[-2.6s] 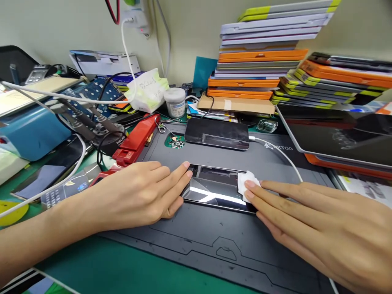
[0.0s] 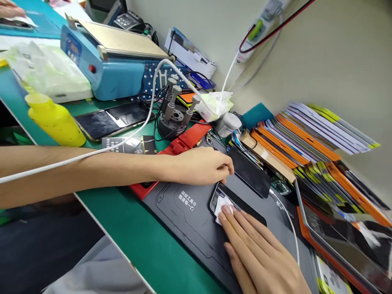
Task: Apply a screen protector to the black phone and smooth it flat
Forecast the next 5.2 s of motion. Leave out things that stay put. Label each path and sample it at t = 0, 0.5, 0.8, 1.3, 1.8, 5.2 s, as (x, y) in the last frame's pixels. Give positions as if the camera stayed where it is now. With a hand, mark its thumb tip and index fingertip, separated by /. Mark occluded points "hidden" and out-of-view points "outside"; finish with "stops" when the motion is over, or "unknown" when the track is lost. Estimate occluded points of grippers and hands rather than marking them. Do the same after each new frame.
black-screen phone with pale green back: (236, 208) (236, 208) (236, 208) (247, 222) (245, 225) (245, 225)
small white cleaning wipe: (224, 208) (226, 193) (214, 195) (261, 235) hidden (296, 246)
left hand: (223, 169)/(230, 175) (225, 168)/(230, 170) (225, 169)/(229, 173) (227, 210)/(231, 195) (216, 223)/(235, 203) unknown
right hand: (230, 241)/(217, 214) (235, 220)/(223, 198) (227, 227)/(215, 205) (279, 243)/(265, 235) (291, 241)/(279, 229) (257, 256)/(255, 228)

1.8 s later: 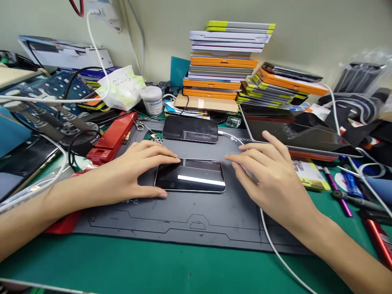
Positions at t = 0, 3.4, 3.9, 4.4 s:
large smartphone in a gold-edged case: (21, 167) hidden hidden outside
right hand: (234, 162)/(223, 158) (210, 194)/(205, 172) (211, 189)/(204, 168) (207, 189)/(203, 161)

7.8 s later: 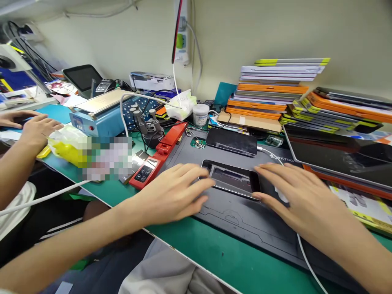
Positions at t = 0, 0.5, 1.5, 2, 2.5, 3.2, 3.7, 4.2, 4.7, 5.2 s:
black-screen phone with pale green back: (230, 179) (233, 180) (228, 178) (225, 179) (227, 179) (230, 177) (221, 176) (223, 176) (217, 180) (230, 181)
small white cleaning wipe: (282, 195) (278, 181) (248, 181) (241, 170) (249, 174) (255, 176) (221, 182) (218, 187) (231, 184) (256, 178)
left hand: (203, 197)/(217, 186) (218, 192)/(218, 165) (219, 181)/(220, 164) (210, 166)/(220, 165) (205, 158)/(219, 159) (205, 161)/(221, 162) (201, 154)/(217, 159) (201, 156)/(218, 160) (209, 170)/(220, 166) (221, 178)/(223, 165)
right hand: (261, 194)/(256, 168) (286, 183)/(282, 182) (250, 204)/(244, 175) (241, 185)/(236, 166) (252, 187)/(241, 169) (256, 196)/(245, 174) (230, 207)/(219, 178) (227, 198)/(213, 179) (237, 197)/(232, 186) (257, 179)/(255, 180)

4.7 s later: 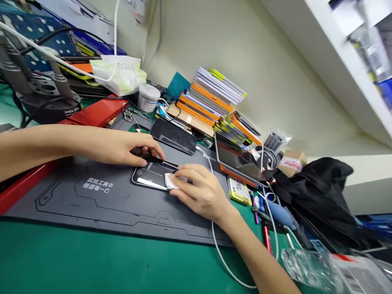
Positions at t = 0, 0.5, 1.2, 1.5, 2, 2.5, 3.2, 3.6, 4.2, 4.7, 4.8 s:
black-screen phone with pale green back: (157, 175) (174, 177) (172, 174) (169, 174) (170, 174) (167, 175) (181, 161) (180, 159) (178, 162) stops
small white cleaning wipe: (171, 181) (191, 174) (187, 170) (185, 167) (185, 175) (184, 186) (207, 171) (199, 171) (199, 172) (203, 166) (201, 166)
left hand: (149, 163)/(163, 160) (161, 173)/(166, 158) (161, 145)/(166, 147) (159, 139)/(166, 140) (159, 136)/(165, 142) (163, 153)/(165, 151) (168, 155)/(163, 157) (169, 146)/(159, 150) (171, 144)/(155, 151) stops
right hand: (174, 194)/(171, 182) (194, 174)/(192, 175) (191, 179)/(184, 172) (194, 178)/(183, 167) (189, 183)/(179, 173) (185, 188)/(180, 184) (209, 163)/(206, 161) (203, 165)/(201, 163) (202, 165)/(200, 163) (212, 161)/(203, 157) (209, 163)/(204, 157)

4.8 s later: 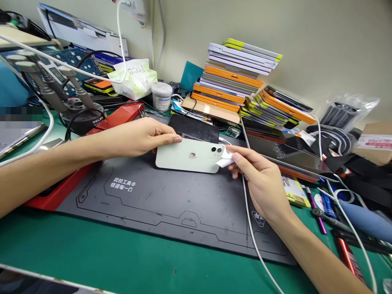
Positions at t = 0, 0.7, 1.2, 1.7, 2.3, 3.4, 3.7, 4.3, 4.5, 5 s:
black-screen phone with pale green back: (190, 156) (187, 157) (187, 161) (189, 161) (191, 151) (169, 168) stops
small white cleaning wipe: (225, 158) (226, 157) (227, 161) (227, 165) (238, 145) (207, 166) (171, 160) (156, 162) (154, 165) (178, 177)
left hand: (182, 139)/(170, 150) (182, 140)/(175, 151) (183, 152)/(183, 156) (182, 153)/(182, 155) (182, 150)/(188, 146) (169, 135)/(176, 141) (162, 126)/(172, 133) (162, 125)/(171, 131) (166, 131)/(172, 133) (166, 131)/(172, 136)
right hand: (234, 154)/(227, 148) (232, 153)/(228, 155) (223, 156)/(227, 156) (227, 157)/(225, 159) (248, 146)/(241, 148) (214, 179)/(204, 166) (173, 181)/(169, 164) (146, 197)/(150, 164) (150, 198)/(151, 166) (176, 200)/(171, 179)

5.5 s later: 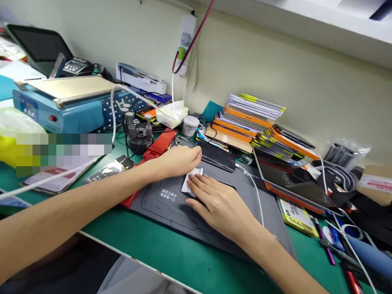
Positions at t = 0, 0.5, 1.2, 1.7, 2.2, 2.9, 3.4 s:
small white cleaning wipe: (192, 180) (235, 205) (197, 180) (213, 200) (226, 191) (188, 179) (194, 191)
left hand: (199, 157)/(196, 160) (201, 163)/(196, 167) (196, 160)/(191, 164) (198, 163)/(193, 168) (199, 159)/(194, 165) (198, 159)/(194, 163) (199, 158)/(195, 162)
right hand: (190, 200)/(186, 184) (243, 217)/(231, 198) (191, 202)/(193, 180) (222, 223)/(210, 206) (231, 201)/(220, 192) (198, 191)/(190, 180) (198, 206)/(188, 192)

